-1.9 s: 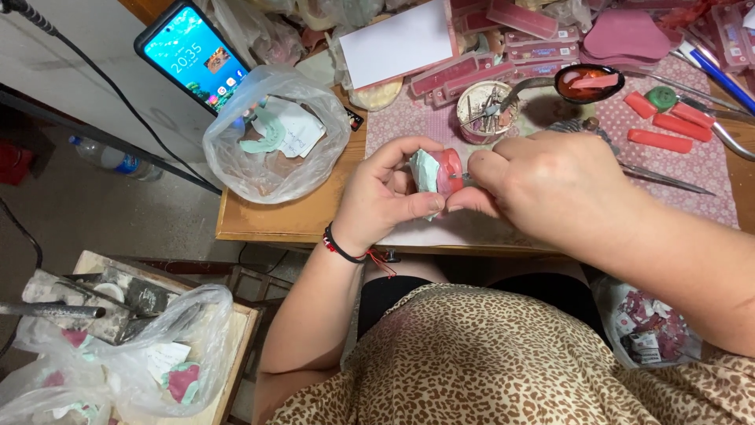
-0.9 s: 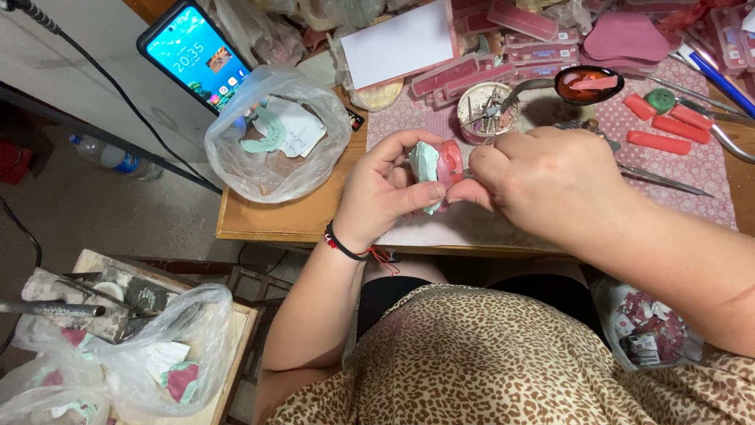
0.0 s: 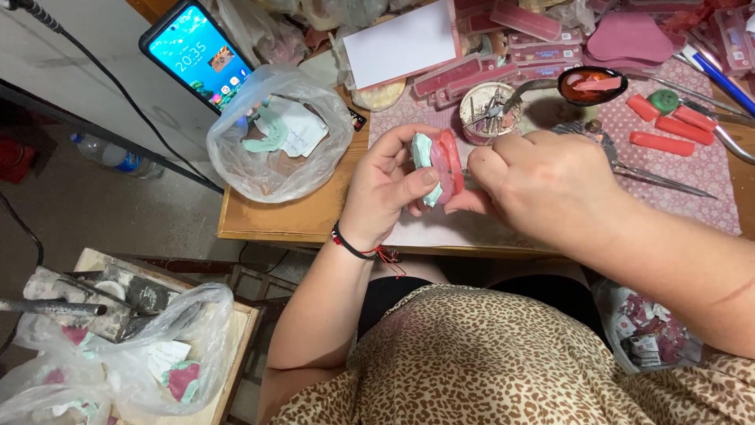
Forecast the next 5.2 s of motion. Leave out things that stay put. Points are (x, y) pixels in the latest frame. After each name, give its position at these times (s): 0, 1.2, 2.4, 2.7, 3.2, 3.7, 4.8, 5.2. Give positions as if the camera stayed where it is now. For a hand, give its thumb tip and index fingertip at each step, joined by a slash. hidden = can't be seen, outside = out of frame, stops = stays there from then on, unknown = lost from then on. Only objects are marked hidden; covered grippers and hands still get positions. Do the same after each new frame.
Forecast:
green dental cast with pink and red wax rim: (436, 169) (426, 155) (449, 165) (459, 165) (456, 171) (457, 155) (463, 166) (462, 163)
flat steel scalpel: (466, 175) (459, 180) (587, 198) (643, 211) outside outside outside outside
left hand: (437, 172)/(437, 135) (417, 156)/(419, 125) (454, 170)/(452, 139) (461, 167)/(460, 134) (454, 170)/(451, 135) (461, 173)/(450, 122) (484, 200)/(458, 129) (477, 191)/(452, 126)
right hand: (446, 204)/(498, 170) (443, 190)/(496, 190) (478, 193)/(476, 164) (489, 189)/(485, 172) (605, 138)/(603, 139) (710, 13)/(733, 9) (707, 164)/(696, 158) (686, 188)/(686, 193)

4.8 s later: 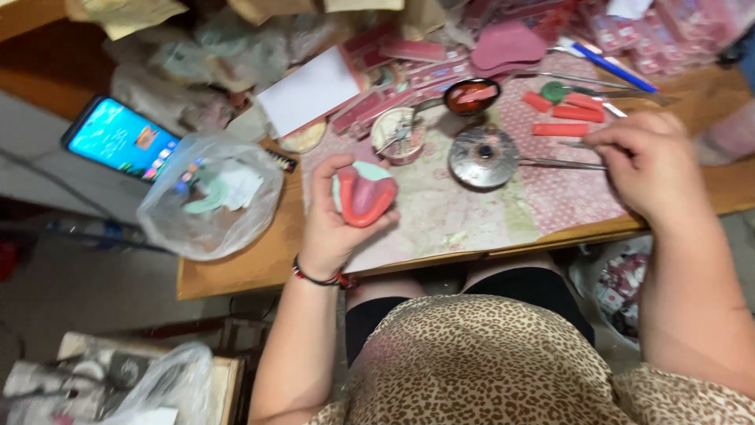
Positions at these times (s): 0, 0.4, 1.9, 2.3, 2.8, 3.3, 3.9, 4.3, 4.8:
green dental cast with pink and red wax rim: (365, 194) (363, 191) (403, 193) (414, 183) (421, 185) (432, 198) stops
flat steel scalpel: (587, 145) (608, 139) stops
round-handled metal wax spatula: (564, 164) (566, 164) (540, 144) (540, 145) (551, 140) (544, 118) (508, 181) (506, 186) (508, 188)
left hand: (392, 220)/(351, 163) (384, 214)/(344, 162) (415, 224)/(371, 148) (429, 215)/(392, 150) (435, 213)/(408, 147) (439, 224)/(422, 162) stops
right hand: (599, 143)/(588, 139) (590, 167)/(590, 171) (567, 136)/(540, 135) (567, 137)/(542, 138) (576, 128)/(561, 134) (560, 106)/(550, 113) (531, 183)/(515, 179) (520, 190)/(502, 189) (526, 195)/(504, 193)

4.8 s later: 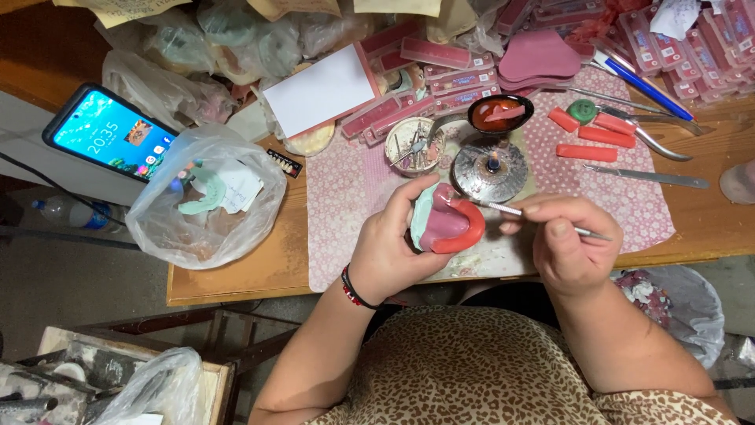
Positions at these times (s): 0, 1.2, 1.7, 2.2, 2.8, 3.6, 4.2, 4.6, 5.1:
green dental cast with pink and red wax rim: (447, 220) (445, 220) (447, 220) (440, 215) (429, 195) (437, 200) (440, 201) stops
round-handled metal wax spatula: (533, 216) (526, 225) (524, 221) (561, 170) (579, 143) (509, 220) (505, 228) (509, 230) (519, 245)
left hand: (454, 248)/(434, 177) (448, 249)/(431, 179) (456, 252)/(434, 175) (451, 243)/(427, 174) (439, 224)/(407, 160) (442, 233)/(421, 167) (439, 236)/(417, 169) (441, 237)/(419, 171) (440, 245)/(425, 175)
right hand: (552, 225)/(526, 219) (543, 240)/(523, 225) (534, 236)/(513, 219) (584, 158)/(565, 162) (600, 130)/(583, 135) (529, 225)/(513, 217) (513, 236)/(497, 228) (520, 239)/(504, 229) (538, 251)/(519, 241)

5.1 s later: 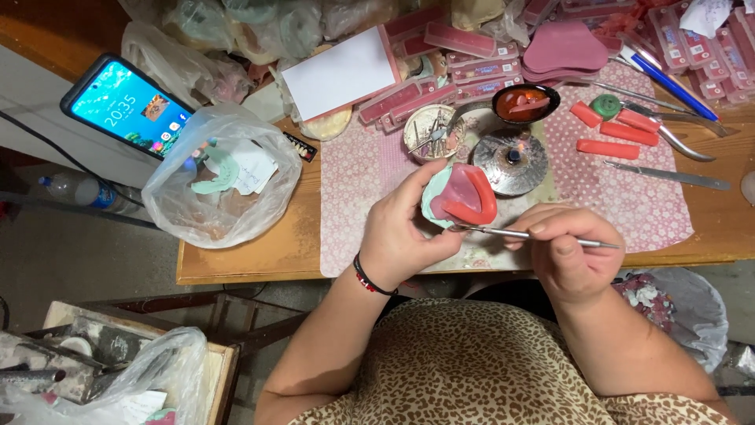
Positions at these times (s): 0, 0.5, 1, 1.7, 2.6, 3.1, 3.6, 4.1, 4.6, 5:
round-handled metal wax spatula: (537, 237) (531, 238) (579, 162) (587, 163) (526, 231) (532, 229) (528, 240) (529, 233) (520, 242) (519, 229)
right hand: (556, 243)/(536, 234) (549, 247)/(530, 235) (599, 150)/(581, 157) (618, 153)/(593, 156) (527, 242)/(507, 228) (545, 241)/(522, 225) (538, 250)/(516, 238) (539, 247)/(519, 232) (528, 258)/(510, 240) (522, 244)/(505, 226)

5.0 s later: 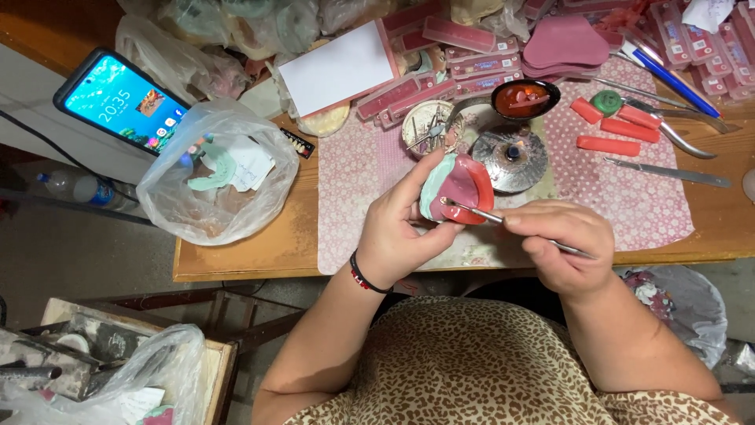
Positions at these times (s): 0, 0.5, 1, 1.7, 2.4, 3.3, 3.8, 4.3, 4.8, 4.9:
green dental cast with pink and red wax rim: (457, 189) (457, 190) (434, 185) (421, 184) (445, 178) (447, 180) (440, 174) stops
round-handled metal wax spatula: (519, 228) (546, 208) (596, 162) (607, 155) (618, 136) (561, 205) (606, 143) (608, 151) (548, 206) (553, 197)
left hand: (453, 224)/(435, 154) (447, 225)/(441, 154) (450, 226)/(402, 136) (442, 215)/(388, 138) (443, 205)/(437, 135) (438, 206)/(438, 137) (443, 202)/(421, 132) stops
right hand: (523, 243)/(505, 225) (561, 227)/(544, 200) (624, 156)/(595, 154) (632, 147)/(611, 150) (635, 124)/(612, 128) (562, 207)/(547, 198) (621, 134)/(600, 135) (619, 142)/(599, 140) (550, 213)/(534, 202) (558, 205)/(542, 192)

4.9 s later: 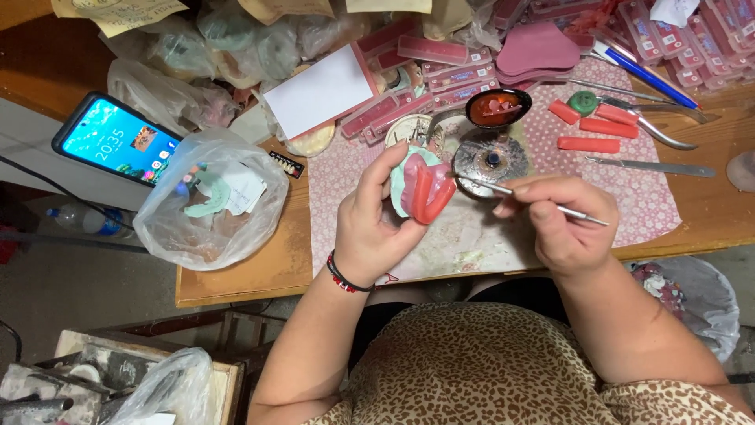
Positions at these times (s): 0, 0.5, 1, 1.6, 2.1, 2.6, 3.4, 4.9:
round-handled metal wax spatula: (531, 199) (529, 212) (515, 226) (550, 182) (572, 170) (573, 172) (571, 172) (529, 209)
left hand: (425, 211)/(400, 149) (428, 212)/(399, 151) (427, 211)/(403, 153) (428, 213)/(398, 151) (429, 209)/(375, 143) (425, 207)/(387, 149) (429, 207)/(390, 152) (426, 209)/(404, 156)
right hand: (535, 207)/(520, 195) (528, 220)/(512, 209) (513, 235)/(498, 224) (566, 188)/(536, 174) (567, 157)/(556, 161) (567, 161)/(558, 163) (571, 159)/(563, 161) (528, 211)/(507, 200)

